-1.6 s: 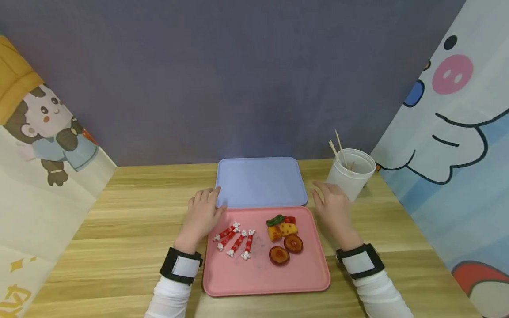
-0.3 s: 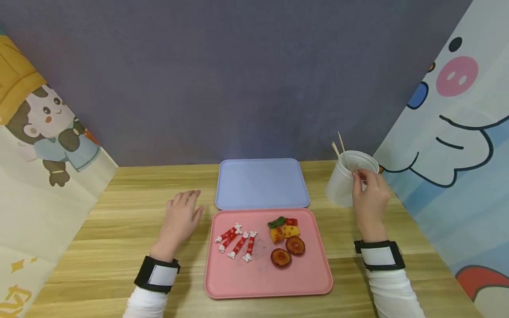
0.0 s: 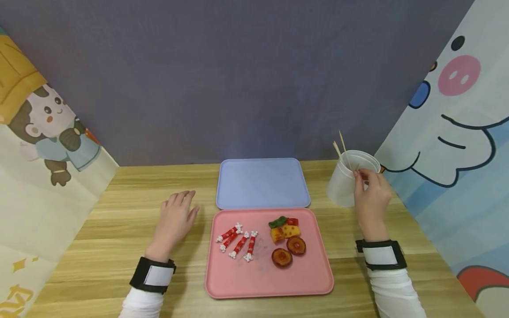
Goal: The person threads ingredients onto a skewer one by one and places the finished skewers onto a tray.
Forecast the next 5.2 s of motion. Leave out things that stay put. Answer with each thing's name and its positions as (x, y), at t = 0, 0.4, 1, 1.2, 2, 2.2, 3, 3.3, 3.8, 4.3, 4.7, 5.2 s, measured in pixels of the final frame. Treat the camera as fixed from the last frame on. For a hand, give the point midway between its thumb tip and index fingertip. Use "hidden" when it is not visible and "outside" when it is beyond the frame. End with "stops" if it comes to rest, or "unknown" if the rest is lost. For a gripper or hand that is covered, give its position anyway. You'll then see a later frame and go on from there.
thin bamboo skewer: (356, 169) (356, 169) (356, 169) (358, 170) (364, 172) (368, 173) (379, 172) (386, 174) (372, 176) (347, 178) (325, 184) (305, 191)
left hand: (197, 201) (196, 201) (197, 200) (203, 198) (223, 190) (230, 190) (243, 188) (247, 187) (261, 181) (273, 182) (283, 184) (289, 191)
right hand: (364, 173) (363, 171) (365, 171) (367, 171) (385, 164) (394, 163) (418, 164) (427, 168) (403, 170) (369, 172) (354, 174) (329, 181)

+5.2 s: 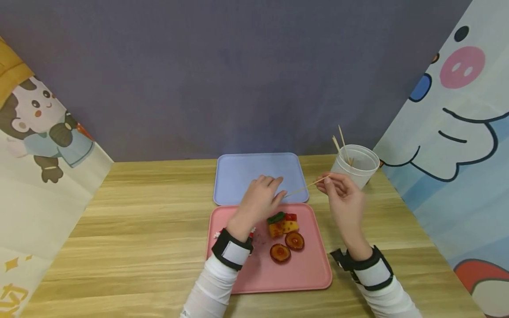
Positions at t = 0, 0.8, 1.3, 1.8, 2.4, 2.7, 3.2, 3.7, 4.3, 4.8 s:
thin bamboo skewer: (304, 187) (300, 188) (285, 188) (284, 186) (284, 180) (284, 180) (289, 182) (302, 185) (315, 186) (319, 186)
left hand: (288, 187) (292, 198) (290, 190) (288, 186) (296, 187) (294, 189) (298, 197) (292, 219) (300, 240) (302, 248)
right hand: (329, 178) (321, 179) (320, 183) (318, 197) (308, 207) (308, 209) (317, 207) (329, 206) (345, 204) (351, 204)

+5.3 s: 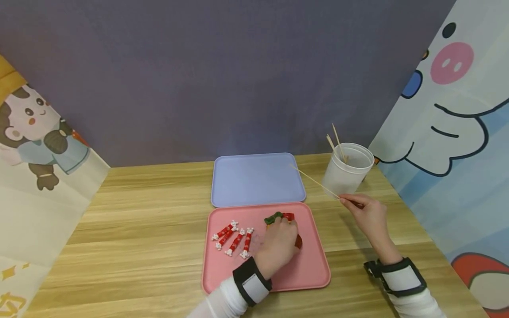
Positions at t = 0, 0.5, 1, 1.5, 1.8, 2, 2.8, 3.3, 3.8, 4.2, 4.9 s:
thin bamboo skewer: (317, 182) (314, 182) (314, 179) (305, 177) (297, 177) (296, 176) (287, 177) (284, 178) (281, 179) stops
round brown toy mushroom: (296, 241) (296, 241) (292, 231) (268, 205) (256, 190) (253, 187) (241, 176) (236, 172) (239, 173) (241, 174) (247, 176)
left hand: (299, 243) (298, 242) (296, 234) (274, 206) (262, 192) (259, 187) (240, 175) (234, 171) (236, 172) (237, 174) (243, 172)
right hand: (346, 199) (345, 199) (346, 195) (339, 191) (332, 188) (331, 187) (325, 184) (322, 185) (322, 187) (321, 187) (318, 189)

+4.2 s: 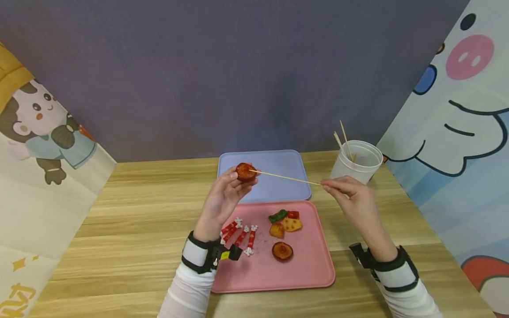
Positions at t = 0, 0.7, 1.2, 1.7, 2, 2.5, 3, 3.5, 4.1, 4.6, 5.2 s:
thin bamboo skewer: (286, 178) (286, 179) (281, 180) (277, 181) (274, 181) (274, 183) (274, 186) (274, 188) (274, 188) (276, 187) (298, 184)
round brown toy mushroom: (246, 171) (251, 174) (253, 174) (261, 177) (268, 181) (277, 187) (284, 192) (289, 195) (290, 196) (292, 195) (313, 194)
left hand: (242, 171) (248, 170) (251, 172) (258, 174) (265, 179) (275, 185) (282, 191) (288, 194) (290, 195) (288, 194) (288, 208)
right hand: (328, 186) (324, 188) (319, 193) (314, 198) (311, 199) (311, 200) (309, 201) (308, 201) (309, 201) (311, 200) (332, 200)

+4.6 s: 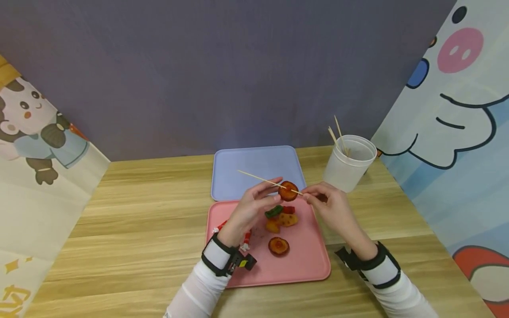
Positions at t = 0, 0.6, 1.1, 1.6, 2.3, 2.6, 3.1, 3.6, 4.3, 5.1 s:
thin bamboo skewer: (272, 183) (293, 180) (306, 180) (311, 179) (310, 179) (310, 179) (309, 180) (309, 180) (303, 177) (298, 174)
round brown toy mushroom: (288, 191) (308, 189) (320, 189) (325, 189) (324, 189) (324, 189) (323, 189) (322, 190) (317, 186) (312, 183)
yellow red-spotted toy food slice: (288, 219) (288, 219) (288, 219) (288, 219) (288, 219) (288, 219) (294, 220) (294, 220) (282, 204) (272, 184)
left hand: (284, 190) (284, 204) (283, 211) (284, 212) (294, 221) (292, 217) (293, 221) (293, 220) (286, 207) (273, 186)
right hand: (307, 196) (327, 195) (339, 195) (344, 195) (343, 195) (343, 195) (342, 195) (341, 196) (335, 192) (331, 188)

